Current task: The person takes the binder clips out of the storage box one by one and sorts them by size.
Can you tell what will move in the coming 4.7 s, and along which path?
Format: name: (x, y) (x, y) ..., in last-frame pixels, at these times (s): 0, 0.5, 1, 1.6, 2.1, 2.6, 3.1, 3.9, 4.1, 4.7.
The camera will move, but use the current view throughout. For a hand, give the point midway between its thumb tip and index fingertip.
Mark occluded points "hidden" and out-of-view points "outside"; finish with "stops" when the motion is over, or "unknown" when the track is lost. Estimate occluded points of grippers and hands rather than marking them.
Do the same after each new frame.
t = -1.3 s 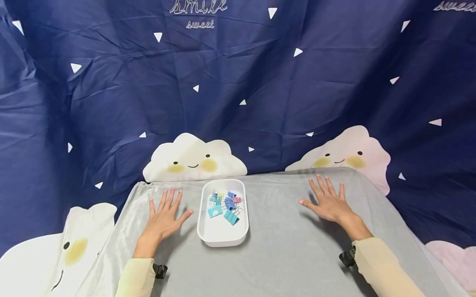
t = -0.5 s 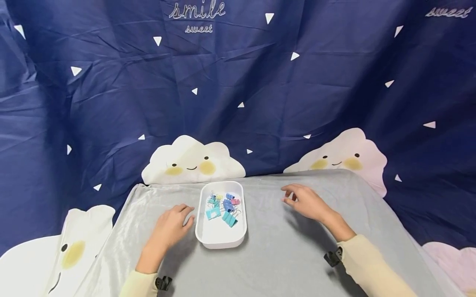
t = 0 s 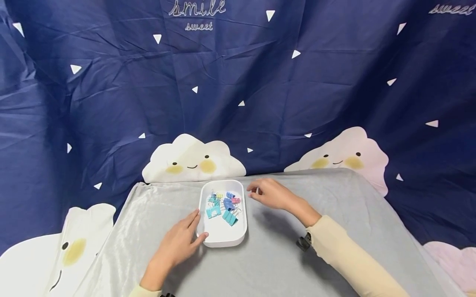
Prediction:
large teal binder clip: (213, 211) (213, 211) (213, 211) (215, 218) (214, 211) (214, 207) (213, 199) (231, 190) (238, 188) (252, 184)
right hand: (254, 193) (230, 197) (217, 198) (220, 211) (218, 209) (219, 204) (220, 194) (239, 187) (247, 186) (261, 181)

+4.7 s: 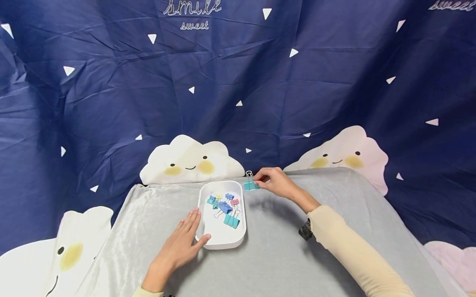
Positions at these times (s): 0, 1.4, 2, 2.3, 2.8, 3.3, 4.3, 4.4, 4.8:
large teal binder clip: (251, 185) (264, 189) stops
right hand: (260, 182) (273, 186) (273, 189) (274, 189) (275, 186) (266, 181) (234, 190) (233, 191) (229, 195)

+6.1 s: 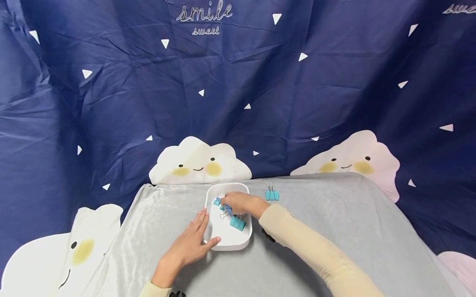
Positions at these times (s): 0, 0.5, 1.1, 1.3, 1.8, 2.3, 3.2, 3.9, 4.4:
large blue binder clip: (228, 210) (231, 212) (227, 210) (227, 208) (228, 204) (232, 201) (249, 192) (267, 186) (279, 183)
right hand: (233, 210) (235, 212) (232, 205) (232, 202) (235, 198) (240, 196) (258, 189) (277, 182) (289, 181)

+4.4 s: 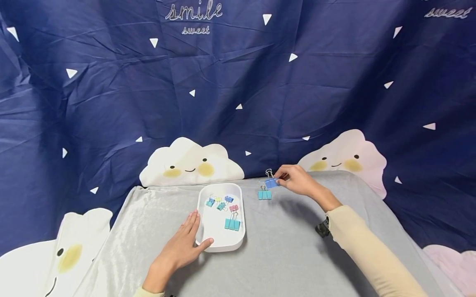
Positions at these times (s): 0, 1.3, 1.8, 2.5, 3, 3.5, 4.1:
large blue binder clip: (271, 182) (286, 189) (285, 192) stops
right hand: (281, 180) (297, 187) (296, 191) (296, 191) (296, 190) (298, 187) (277, 183)

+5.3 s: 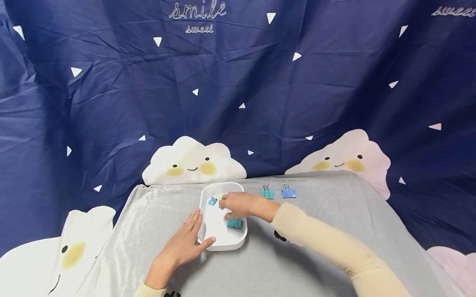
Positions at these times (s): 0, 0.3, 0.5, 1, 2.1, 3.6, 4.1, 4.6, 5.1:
large teal binder clip: (234, 224) (236, 225) (231, 225) (232, 227) (236, 220) (246, 202) (265, 191) (284, 185) (294, 186)
right hand: (229, 214) (232, 222) (237, 227) (238, 230) (239, 217) (254, 198) (272, 186) (292, 181) (305, 183)

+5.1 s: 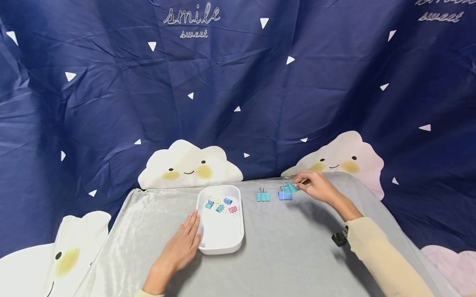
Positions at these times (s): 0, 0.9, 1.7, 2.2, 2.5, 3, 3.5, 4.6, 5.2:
large teal binder clip: (290, 187) (303, 189) (303, 191) stops
right hand: (300, 184) (312, 186) (313, 187) (313, 189) (314, 190) (314, 189) (315, 185) (252, 185) (230, 201)

